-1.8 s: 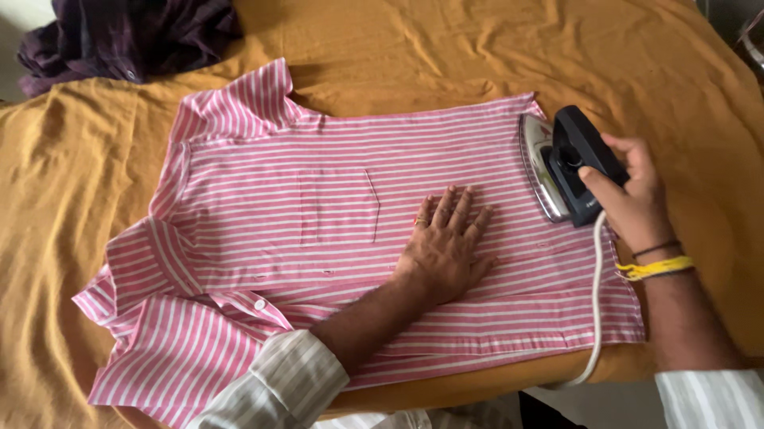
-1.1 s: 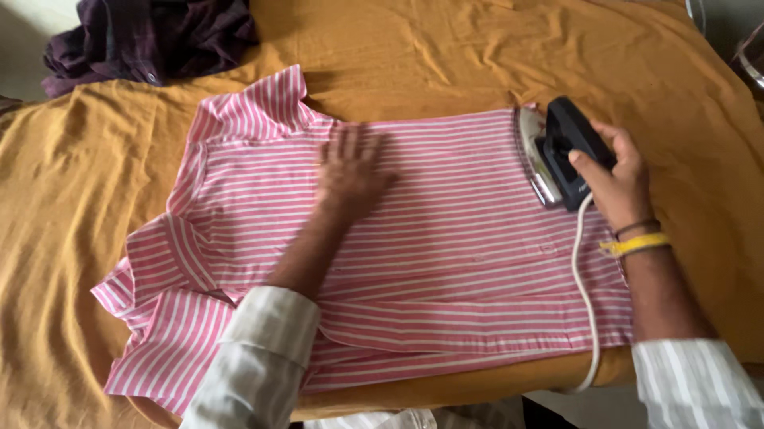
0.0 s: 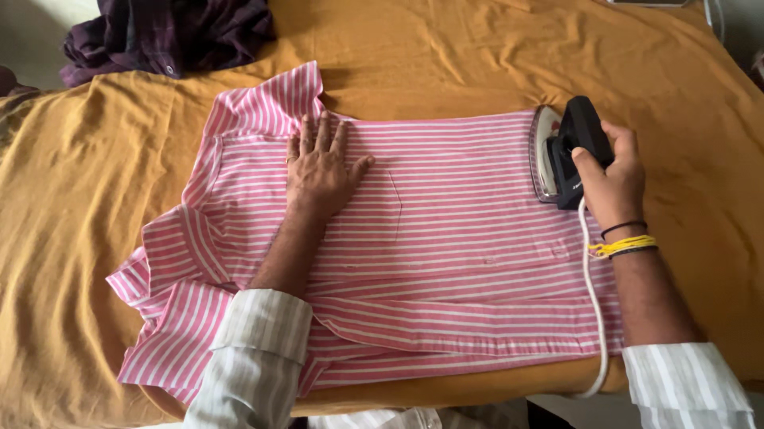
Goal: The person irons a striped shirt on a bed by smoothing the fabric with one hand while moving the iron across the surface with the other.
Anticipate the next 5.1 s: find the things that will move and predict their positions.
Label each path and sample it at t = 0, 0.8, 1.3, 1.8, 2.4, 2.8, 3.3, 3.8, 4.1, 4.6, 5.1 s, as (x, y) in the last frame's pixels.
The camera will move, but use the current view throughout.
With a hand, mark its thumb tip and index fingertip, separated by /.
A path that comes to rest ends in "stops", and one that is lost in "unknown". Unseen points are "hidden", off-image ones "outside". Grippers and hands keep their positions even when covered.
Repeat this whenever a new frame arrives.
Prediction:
black and chrome electric iron: (568, 155) (556, 180) (531, 195) (571, 236) (541, 240) (562, 248) (405, 274) (387, 271) (388, 269) (387, 269) (305, 269)
pink and white striped shirt: (376, 247) (376, 247) (376, 247) (376, 247) (376, 247) (376, 247) (363, 265) (347, 274) (372, 262) (370, 261) (369, 267)
left hand: (372, 157)/(339, 118) (368, 158)/(336, 119) (368, 157)/(338, 117) (370, 159)/(339, 119) (374, 159)/(341, 121) (350, 220)/(331, 178) (196, 287)/(144, 267) (241, 307)/(246, 269) (327, 335)/(324, 324) (257, 325)/(210, 301) (197, 315)/(146, 324)
right hand: (579, 150)/(602, 125) (576, 182)/(585, 147) (566, 190)/(565, 156) (611, 245)/(597, 205) (583, 247)/(565, 211) (604, 249)/(589, 216) (442, 279)/(419, 239) (422, 274)/(402, 231) (424, 273)/(404, 230) (422, 274)/(402, 230) (335, 266)/(309, 228)

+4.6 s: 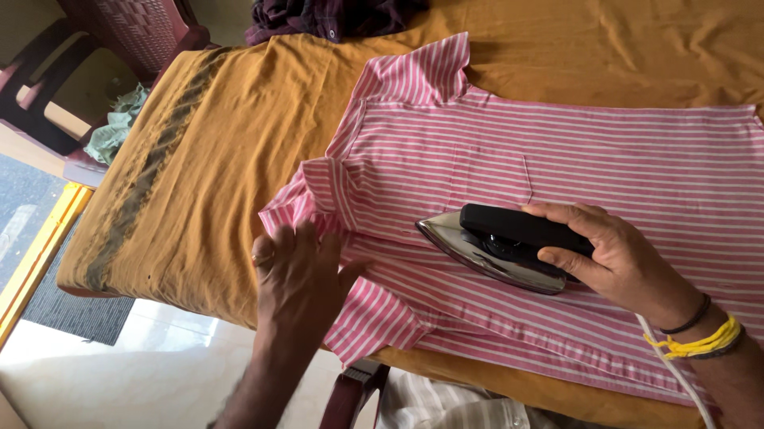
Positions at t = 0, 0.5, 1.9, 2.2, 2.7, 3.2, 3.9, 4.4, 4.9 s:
black and chrome electric iron: (503, 245) (422, 227) (333, 165) (333, 165) (331, 166) (337, 136) (348, 120) (336, 132) (346, 179)
pink and white striped shirt: (501, 229) (495, 238) (448, 224) (461, 226) (464, 227) (464, 231) (460, 231) (462, 233) (466, 235)
left hand: (372, 268)/(337, 238) (325, 247)/(288, 245) (266, 189)/(267, 186) (256, 179)/(245, 160) (264, 173)/(257, 177) (277, 175)/(272, 180) (278, 174)/(279, 173) (261, 173)/(267, 169) (289, 192)/(285, 157)
right hand: (540, 259)/(528, 209) (451, 232)/(434, 190) (347, 166)/(341, 125) (342, 165)/(339, 123) (340, 173)/(336, 129) (353, 133)/(347, 96) (364, 119)/(360, 81) (350, 128)/(349, 91) (354, 194)/(367, 133)

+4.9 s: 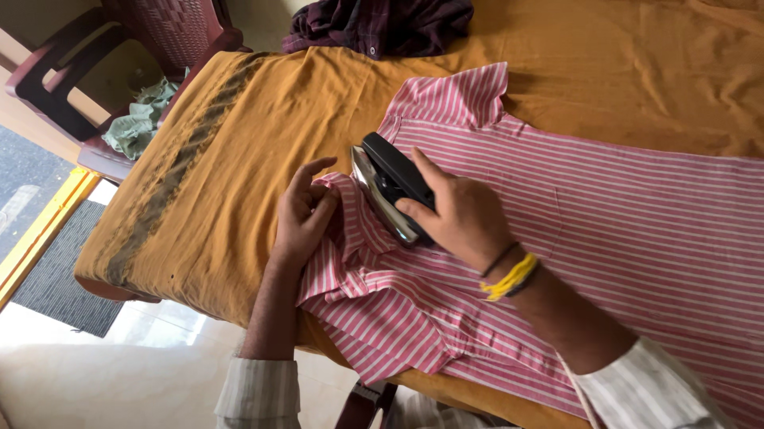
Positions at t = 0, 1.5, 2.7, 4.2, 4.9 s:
black and chrome electric iron: (392, 188) (397, 173) (519, 244) (468, 252) (449, 247)
left hand: (331, 196)/(329, 162) (329, 192)/(325, 173) (327, 188)/(323, 173) (361, 222)/(347, 213) (344, 207)/(348, 193)
right hand: (399, 204)/(417, 145) (422, 181)/(417, 137) (560, 257)/(536, 217) (507, 258)/(483, 225) (478, 250)/(465, 211)

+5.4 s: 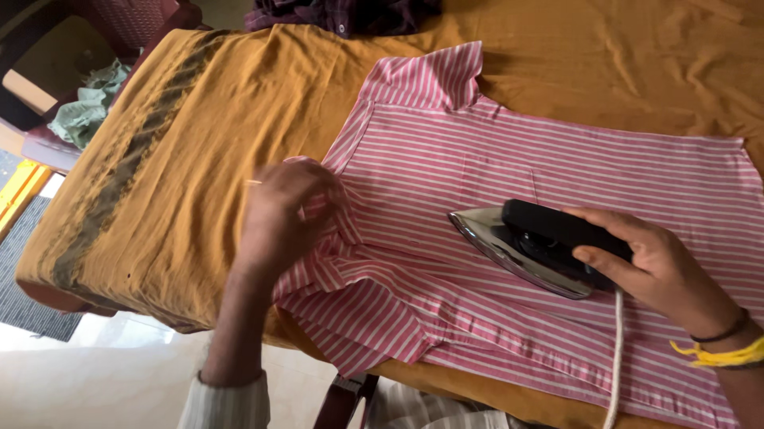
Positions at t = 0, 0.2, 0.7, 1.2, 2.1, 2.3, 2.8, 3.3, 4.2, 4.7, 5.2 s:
black and chrome electric iron: (540, 245) (501, 224) (492, 216) (505, 140) (408, 130) (426, 132) (558, 146) (563, 155) (539, 130) (519, 146) (520, 145)
left hand: (336, 202)/(333, 187) (401, 234)/(402, 225) (364, 201)/(387, 165) (378, 207)/(383, 168) (408, 221)/(351, 164) (409, 227)/(349, 162) (429, 185)/(388, 165) (475, 149)/(450, 100) (473, 152)/(459, 105) (458, 145)/(456, 105) (457, 146)/(457, 105)
right hand: (579, 259)/(564, 212) (532, 233)/(519, 195) (518, 222)/(508, 181) (530, 136)/(531, 107) (424, 123)/(424, 94) (442, 122)/(438, 93) (589, 142)/(585, 111) (581, 152)/(598, 116) (552, 123)/(556, 87) (524, 138)/(528, 85) (528, 135)/(529, 85)

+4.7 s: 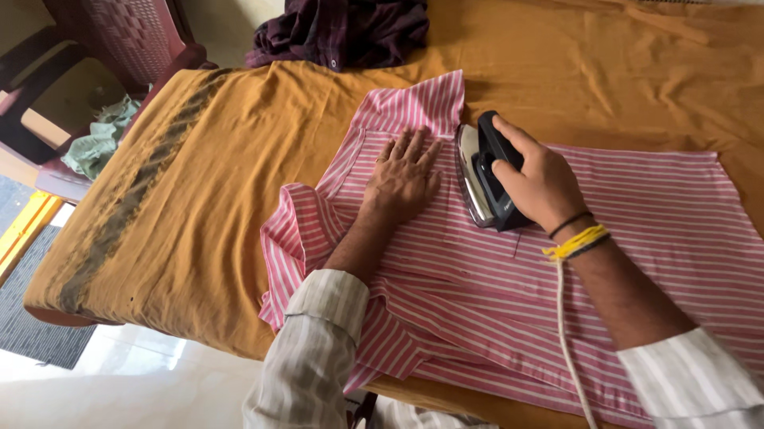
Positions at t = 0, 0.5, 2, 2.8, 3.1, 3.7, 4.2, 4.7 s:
black and chrome electric iron: (492, 173) (493, 172) (521, 174) (523, 194) (519, 184) (491, 197) (452, 200) (433, 230)
left hand: (438, 173)/(436, 137) (438, 173)/(436, 137) (437, 173)/(434, 135) (432, 172)/(430, 135) (435, 172)/(427, 134) (403, 175)/(382, 139) (380, 132)/(372, 139) (380, 105)/(383, 123)
right hand: (496, 165)/(496, 118) (500, 163)/(498, 118) (525, 166)/(527, 119) (531, 189)/(536, 140) (524, 176)/(528, 130) (500, 192)/(502, 145) (467, 202)/(452, 160) (452, 232)/(426, 193)

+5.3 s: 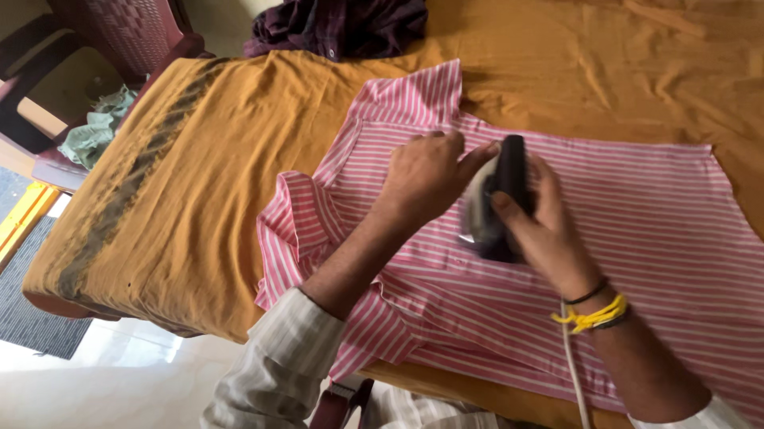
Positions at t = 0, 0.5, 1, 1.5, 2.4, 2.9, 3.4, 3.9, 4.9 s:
black and chrome electric iron: (497, 200) (477, 182) (517, 145) (535, 181) (554, 170) (571, 170) (634, 158) (639, 167) (655, 174)
left hand: (493, 155)/(455, 161) (501, 174)/(472, 156) (552, 122)/(525, 109) (581, 154)/(543, 151) (605, 141)/(566, 144) (621, 140)/(586, 141) (695, 139)/(662, 128) (697, 154)/(668, 140) (713, 163)/(683, 144)
right hand: (497, 196)/(519, 153) (582, 202)/(589, 178) (594, 201)/(602, 173) (597, 198)/(610, 171) (662, 159)/(697, 132) (675, 166)/(709, 136) (696, 178)/(724, 145) (711, 193)/(734, 162) (725, 225)/(735, 206)

